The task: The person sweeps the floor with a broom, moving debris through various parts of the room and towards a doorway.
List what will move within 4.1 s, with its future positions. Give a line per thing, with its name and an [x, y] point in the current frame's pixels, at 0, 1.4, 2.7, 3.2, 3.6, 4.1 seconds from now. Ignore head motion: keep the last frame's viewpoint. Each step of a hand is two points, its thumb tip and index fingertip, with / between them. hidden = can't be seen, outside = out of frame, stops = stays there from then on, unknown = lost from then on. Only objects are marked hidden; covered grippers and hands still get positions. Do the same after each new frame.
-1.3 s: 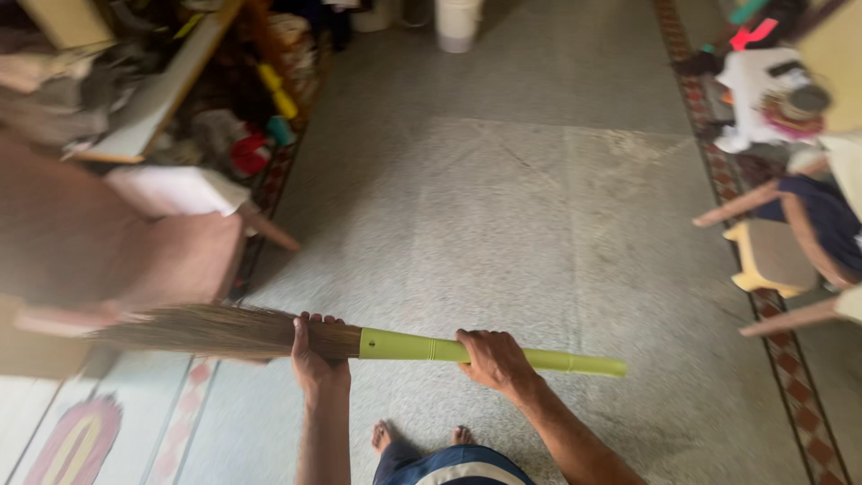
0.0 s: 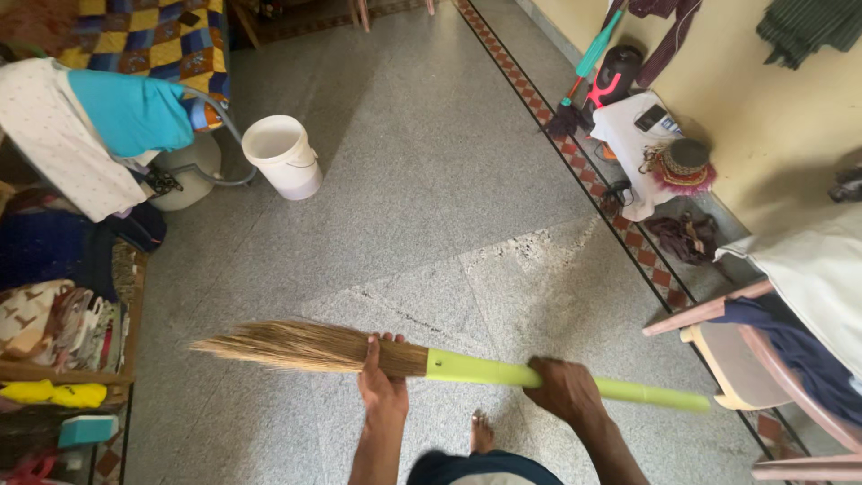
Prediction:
grass broom with lime-green handle: [436, 364] [442, 12] outside outside outside outside
left hand: [372, 338]/[376, 335] [409, 4]/[412, 12] outside outside outside outside
right hand: [528, 383]/[535, 379] [490, 12]/[492, 11] outside outside outside outside

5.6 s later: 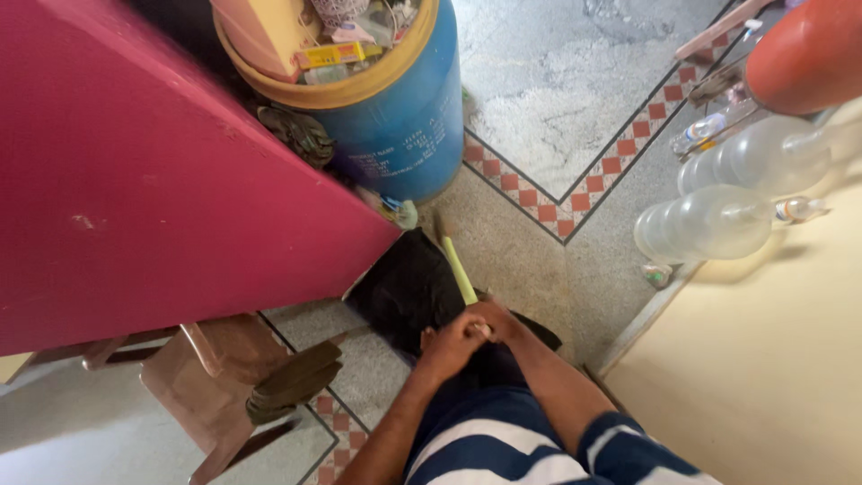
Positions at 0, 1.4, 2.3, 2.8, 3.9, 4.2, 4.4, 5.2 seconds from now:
grass broom with lime-green handle: [450, 248] [486, 256] [542, 333] [480, 375] [441, 384] [506, 340] [479, 392] [505, 293]
left hand: [486, 335]/[480, 325] [330, 138]/[382, 134] [418, 179]/[467, 184] [482, 184]/[524, 210] [559, 243]/[578, 287] [562, 243]/[578, 287] [555, 223]/[574, 265] [455, 234]/[506, 227]
right hand: [453, 306]/[460, 308] [505, 296]/[510, 287] [550, 431]/[563, 418] [443, 399]/[436, 400] [398, 371]/[405, 375] [416, 367]/[433, 372] [423, 380]/[430, 383] [526, 403]/[543, 370]

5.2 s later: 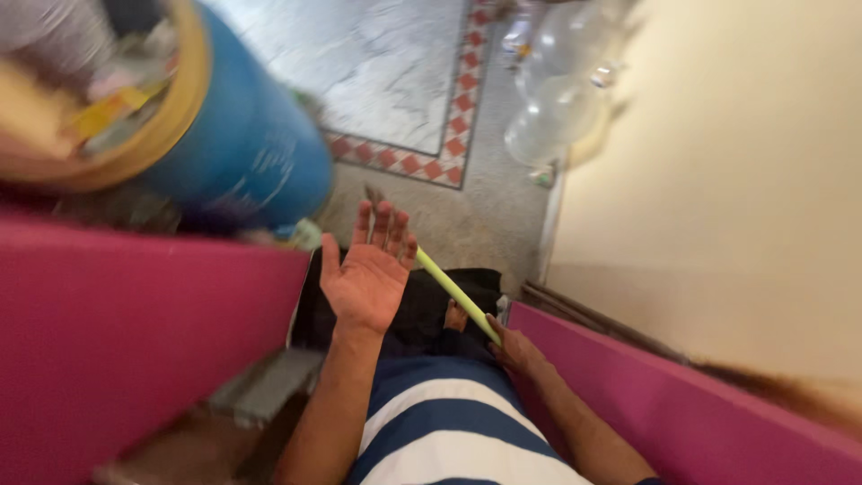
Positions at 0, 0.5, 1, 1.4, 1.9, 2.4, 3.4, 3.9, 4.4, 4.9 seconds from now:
grass broom with lime-green handle: [422, 257] [413, 291] [383, 323] [369, 385] [352, 384] [373, 267] [355, 224] [335, 185] [325, 115] [380, 123]
left hand: [320, 229]/[364, 199] [215, 441]/[241, 380] outside/[230, 468] outside outside outside/[251, 475] [183, 283]/[219, 238] [141, 197]/[186, 165] [128, 150]/[180, 127] unknown
right hand: [485, 340]/[486, 304] [468, 330]/[456, 309] [437, 350]/[433, 324] [429, 376]/[415, 350] [413, 391]/[403, 361] [422, 329]/[426, 303] [426, 238]/[421, 223] [390, 213]/[386, 201] [379, 176]/[377, 161] [411, 191]/[417, 176]

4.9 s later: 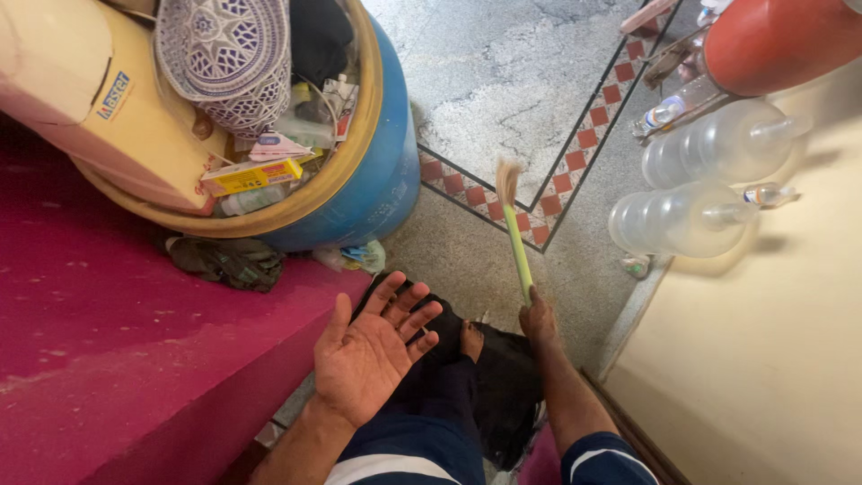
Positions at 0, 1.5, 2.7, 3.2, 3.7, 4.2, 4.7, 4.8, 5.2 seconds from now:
grass broom with lime-green handle: [510, 216] [471, 294] [521, 337] [464, 311] [479, 227] [575, 271] [536, 259] [532, 222] [554, 337]
right hand: [525, 306]/[533, 287] [520, 324]/[515, 315] [553, 394]/[554, 372] [509, 361]/[517, 341] [513, 288]/[520, 273] [494, 340]/[510, 344] [485, 285]/[475, 291] [491, 292]/[473, 292] [503, 333]/[503, 334]

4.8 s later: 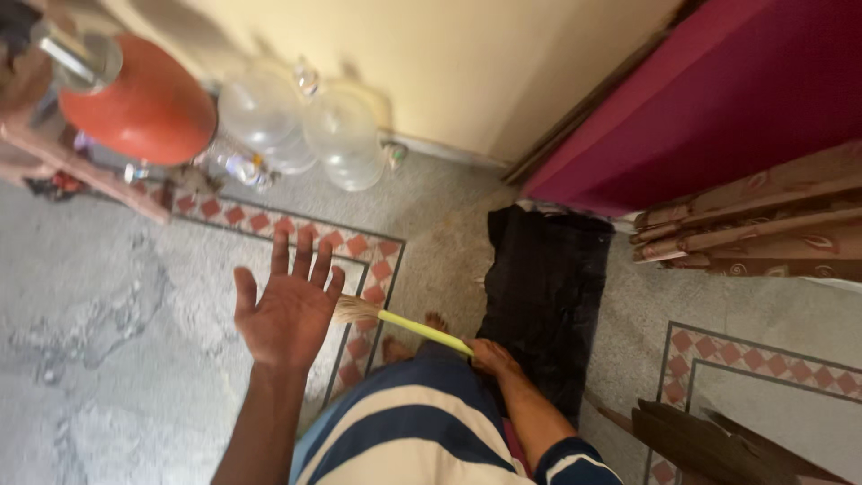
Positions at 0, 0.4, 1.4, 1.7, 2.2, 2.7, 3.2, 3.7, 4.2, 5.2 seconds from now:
grass broom with lime-green handle: [385, 315] [489, 264] [466, 156] [437, 174] [391, 217] [365, 259] [358, 264] [377, 221] [302, 169] [326, 211]
left hand: [236, 262]/[286, 228] [256, 249]/[299, 220] [350, 174]/[374, 144] [326, 224]/[350, 187] [256, 314]/[276, 271] [199, 413]/[213, 367] [152, 466]/[160, 416] [176, 431]/[184, 385] [195, 392]/[189, 354] [255, 419]/[241, 385]
right hand: [464, 342]/[469, 355] [500, 318]/[500, 313] [534, 210]/[525, 191] [509, 199]/[496, 183] [449, 247]/[443, 234] [417, 297]/[411, 274] [414, 296]/[405, 274] [425, 246]/[418, 231] [350, 190]/[341, 180] [369, 227]/[364, 221]

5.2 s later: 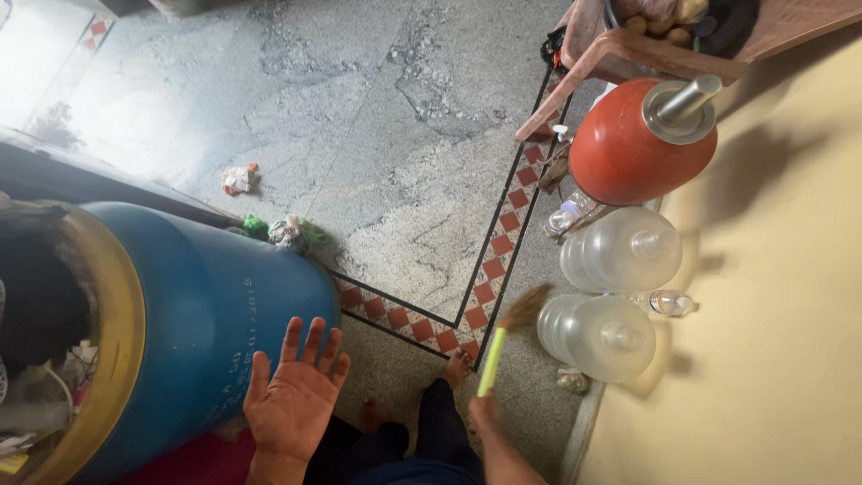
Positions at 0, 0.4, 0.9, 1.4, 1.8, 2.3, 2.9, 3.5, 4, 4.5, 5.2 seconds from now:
grass broom with lime-green handle: [500, 335] [446, 238] [394, 315] [335, 325] [381, 329] [403, 416] [373, 292] [441, 288] [365, 451] [303, 299] [309, 212]
left hand: [255, 351]/[298, 322] [235, 369]/[278, 340] [185, 355]/[227, 328] [149, 372]/[185, 336] [179, 420]/[210, 370] [195, 440]/[221, 390] [186, 407]/[218, 361] [106, 312]/[145, 286] [117, 276]/[159, 259] [36, 274]/[79, 247] [70, 263]/[105, 229]
right hand: [475, 388]/[485, 376] [450, 341]/[466, 320] [399, 387]/[407, 366] [411, 388]/[400, 365] [432, 347]/[428, 341] [471, 402]/[459, 401] [473, 346]/[458, 324] [415, 424]/[442, 392] [355, 442]/[383, 415] [377, 365]/[368, 338] [385, 257]/[376, 241]

